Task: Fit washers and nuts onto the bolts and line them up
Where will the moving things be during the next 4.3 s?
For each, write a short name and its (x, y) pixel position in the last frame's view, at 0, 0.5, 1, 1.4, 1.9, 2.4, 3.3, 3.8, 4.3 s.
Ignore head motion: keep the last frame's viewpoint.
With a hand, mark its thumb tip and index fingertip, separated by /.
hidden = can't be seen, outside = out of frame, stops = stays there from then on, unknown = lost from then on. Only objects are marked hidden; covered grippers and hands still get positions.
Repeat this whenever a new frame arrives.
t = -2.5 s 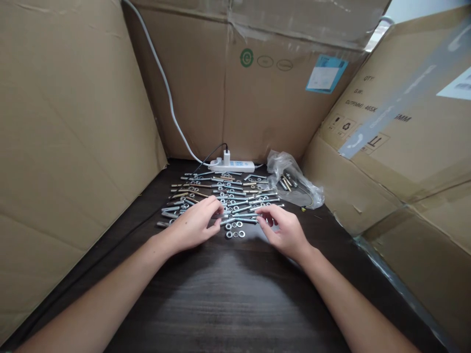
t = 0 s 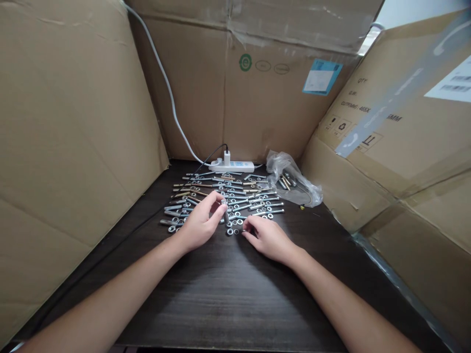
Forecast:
long silver bolt: (220, 207) (234, 220) (232, 221) (226, 216) (228, 218) (231, 223) (224, 216) (226, 220) (231, 225)
flat silver washer: (242, 230) (242, 219) (238, 221) (231, 214) (232, 218) (230, 216) (228, 213) (229, 217) (235, 224)
thin split lock washer: (236, 231) (236, 232) (237, 232) (237, 233) (239, 222) (238, 224) (229, 214) (231, 218) (236, 224)
silver hex nut: (230, 231) (230, 231) (230, 231) (230, 231) (230, 231) (230, 232) (231, 234) (239, 226) (239, 224)
left hand: (228, 206)/(227, 209) (242, 222)/(242, 226) (237, 215)/(241, 219) (234, 212)/(233, 217) (236, 217)/(235, 222) (239, 223)/(239, 228) (232, 210)/(233, 216) (231, 211)/(233, 220) (235, 221)/(237, 231)
right hand: (245, 233)/(245, 233) (251, 222)/(241, 211) (246, 225)/(237, 210) (240, 237)/(236, 233) (245, 227)/(243, 229) (244, 228)/(240, 226) (234, 240)/(232, 234) (241, 231)/(237, 224) (243, 231)/(237, 221)

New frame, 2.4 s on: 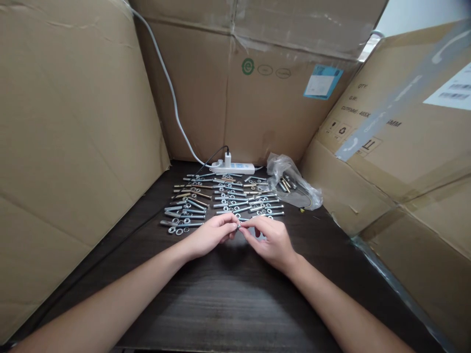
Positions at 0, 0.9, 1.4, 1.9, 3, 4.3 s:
long silver bolt: (232, 225) (225, 217) (226, 221) (232, 227) (234, 232) (233, 231)
flat silver washer: (231, 217) (228, 214) (230, 219) (235, 226) hidden hidden
thin split lock washer: (238, 226) (230, 215) (231, 220) (237, 226) hidden hidden
silver hex nut: (231, 234) (231, 236) (239, 227) (240, 226) (243, 233) (241, 231)
left hand: (240, 225)/(240, 230) (232, 212)/(233, 217) (232, 212)/(234, 221) (236, 223)/(238, 233) (241, 239)/(244, 235) (239, 238)/(239, 235)
right hand: (245, 230)/(241, 228) (234, 241)/(232, 236) (242, 233)/(237, 226) (243, 232)/(237, 223) (246, 228)/(251, 242) (245, 230)/(250, 243)

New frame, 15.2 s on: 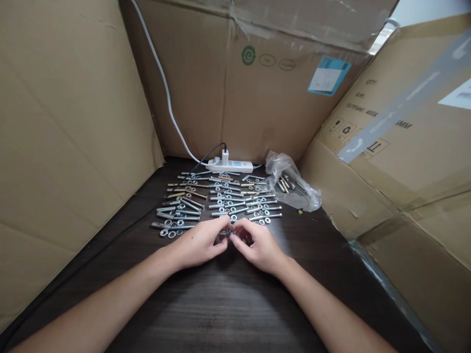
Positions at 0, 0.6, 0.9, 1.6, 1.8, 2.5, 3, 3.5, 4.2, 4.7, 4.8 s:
right hand: (234, 239)/(232, 234) (236, 231)/(236, 241) (234, 239)/(231, 233) (234, 239)/(232, 238) (234, 237)/(237, 244) (234, 234)/(235, 242) (235, 234)/(235, 243) (233, 236)/(234, 242) stops

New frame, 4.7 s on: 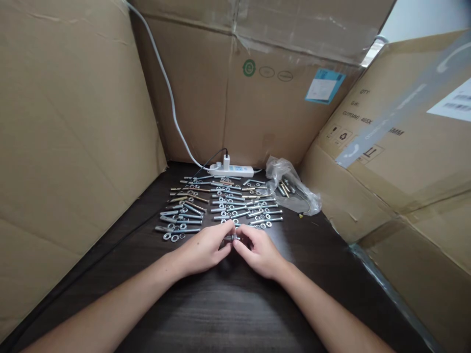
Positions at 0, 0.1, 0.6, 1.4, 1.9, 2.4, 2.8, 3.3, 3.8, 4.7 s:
long silver bolt: (232, 237) (232, 237) (241, 228) (265, 212) (283, 184) hidden hidden hidden hidden hidden
long silver bolt: hidden hidden hidden (242, 226) (242, 226) (242, 226) (234, 227) (233, 216) (232, 217) (231, 221)
left hand: (231, 245)/(234, 242) (231, 245)/(235, 242) (233, 233)/(235, 237) (234, 231)/(236, 235) (224, 226)/(227, 232) (213, 222)/(218, 224) (219, 230)/(219, 230) (222, 215)/(224, 213) (227, 223)/(231, 210) (229, 237)/(232, 209)
right hand: (235, 243)/(233, 243) (235, 242)/(234, 246) (249, 225)/(254, 238) (257, 212)/(259, 217) (283, 185)/(285, 189) (273, 201)/(271, 202) (250, 230)/(247, 228) (248, 226)/(245, 224) (239, 232)/(237, 230) (237, 233)/(232, 231)

